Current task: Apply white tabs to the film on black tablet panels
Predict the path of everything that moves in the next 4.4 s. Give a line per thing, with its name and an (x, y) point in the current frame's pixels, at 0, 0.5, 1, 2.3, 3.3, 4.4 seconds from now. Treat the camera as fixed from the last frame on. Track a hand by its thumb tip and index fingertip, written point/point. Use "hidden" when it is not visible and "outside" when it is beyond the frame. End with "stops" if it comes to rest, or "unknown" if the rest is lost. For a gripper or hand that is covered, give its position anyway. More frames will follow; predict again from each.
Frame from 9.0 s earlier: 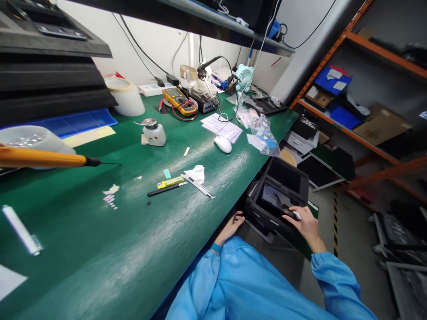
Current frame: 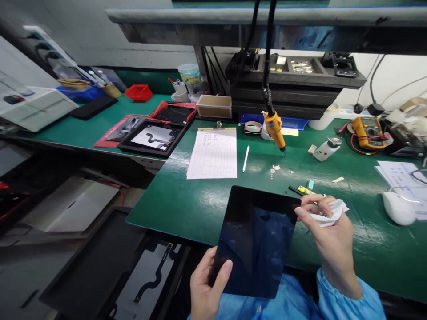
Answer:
black tablet panel: (257, 241) (251, 236) (247, 225) (262, 209) (256, 214) (260, 216)
white wiping cloth: (328, 212) (317, 219) (309, 223) (263, 250) (255, 244) (256, 247)
left hand: (230, 255)/(229, 249) (228, 249)/(223, 246) (227, 241)/(220, 230) (256, 251)/(256, 252) (243, 244)/(246, 246) (253, 254)/(251, 250)
right hand: (292, 204)/(320, 217) (322, 201)/(306, 223) (296, 211)/(289, 218) (268, 246)/(267, 248) (262, 266)/(264, 268) (262, 252)/(261, 257)

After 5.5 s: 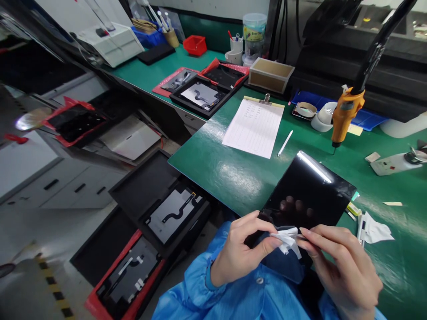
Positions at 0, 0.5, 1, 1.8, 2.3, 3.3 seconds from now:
black tablet panel: (302, 213) (305, 224) (302, 227) (299, 219) (305, 220) (301, 214)
white wiping cloth: (287, 240) (288, 248) (288, 243) (282, 236) (280, 234) (280, 227)
left hand: (285, 239)/(278, 238) (289, 245)/(281, 246) (287, 247)/(275, 245) (280, 234)/(270, 239) (280, 230)/(270, 237) (283, 229)/(273, 230)
right hand: (303, 232)/(299, 233) (306, 238)/(298, 234) (309, 229)/(308, 234) (304, 231)/(299, 245) (293, 230)/(287, 236) (293, 233)/(285, 255)

